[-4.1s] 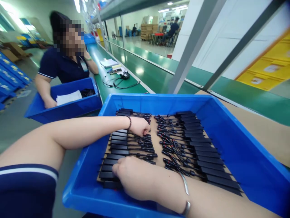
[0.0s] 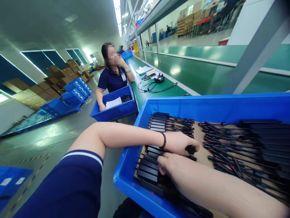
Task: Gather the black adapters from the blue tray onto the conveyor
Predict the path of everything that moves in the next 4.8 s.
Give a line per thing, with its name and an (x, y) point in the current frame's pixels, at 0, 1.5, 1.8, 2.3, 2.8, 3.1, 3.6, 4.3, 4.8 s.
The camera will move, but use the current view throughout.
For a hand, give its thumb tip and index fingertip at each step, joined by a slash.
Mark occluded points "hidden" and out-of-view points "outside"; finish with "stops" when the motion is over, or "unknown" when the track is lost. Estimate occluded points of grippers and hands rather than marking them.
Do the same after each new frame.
bunch of black adapter cables: (191, 149) (190, 141) (190, 139) stops
left hand: (190, 154)/(198, 151) (194, 150)/(193, 145) (194, 150)/(192, 145) (197, 148)/(192, 144) (197, 147)/(194, 142) (199, 148)/(192, 144) (197, 150)/(196, 147) (201, 148)/(191, 141) (197, 151)/(189, 138)
right hand: (178, 176)/(167, 176) (198, 146)/(198, 147) (194, 144)/(196, 146) (195, 145)/(197, 148) (195, 145)/(198, 146) (195, 144)/(198, 146) (196, 144)/(199, 150) (197, 148)/(196, 147) (197, 146)/(200, 146)

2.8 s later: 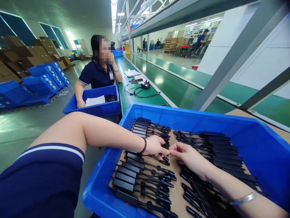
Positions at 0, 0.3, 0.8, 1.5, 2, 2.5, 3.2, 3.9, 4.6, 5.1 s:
right hand: (169, 151)/(171, 152) (169, 151)/(171, 153) (170, 150)/(171, 156) (170, 154)/(170, 153) (170, 152)/(172, 153) (178, 149)/(177, 147) (172, 148)/(168, 143) (169, 148)/(166, 146) (168, 147)/(169, 146) (169, 148)/(171, 148)

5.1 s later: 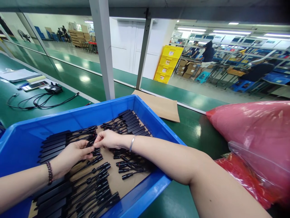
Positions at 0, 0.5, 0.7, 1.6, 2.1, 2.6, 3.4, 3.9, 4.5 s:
right hand: (94, 147)/(96, 145) (95, 147)/(97, 149) (96, 149)/(97, 149) (101, 140)/(97, 140) (99, 141)/(95, 141) (95, 142)/(95, 142) (93, 146)/(97, 145) (101, 146)/(98, 145) (100, 140)/(100, 141)

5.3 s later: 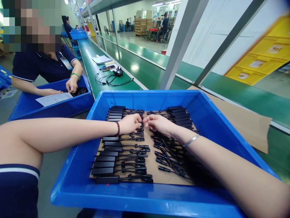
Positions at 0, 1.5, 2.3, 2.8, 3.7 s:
bunch of black adapter cables: hidden hidden (141, 140) (142, 146) (143, 145)
left hand: (142, 125)/(142, 124) (143, 127)/(143, 125) (142, 145)/(145, 138) (135, 150)/(145, 145) (140, 144)/(142, 146)
right hand: (149, 125)/(145, 122) (145, 126)/(146, 128) (155, 123)/(154, 122) (156, 124)/(154, 122) (158, 125)/(154, 123)

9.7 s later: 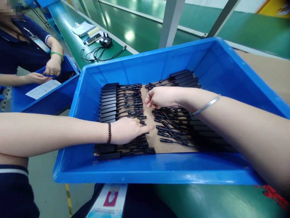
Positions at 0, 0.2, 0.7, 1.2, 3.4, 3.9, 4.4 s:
bunch of black adapter cables: (143, 133) (140, 128) (134, 119) (134, 117) hidden hidden (130, 121)
left hand: (135, 132)/(151, 127) (135, 134)/(148, 126) (140, 124)/(140, 122) (138, 122)/(137, 119) unknown
right hand: (147, 105)/(145, 104) (145, 103)/(146, 106) (139, 103)/(141, 108) (140, 117)/(140, 116) unknown

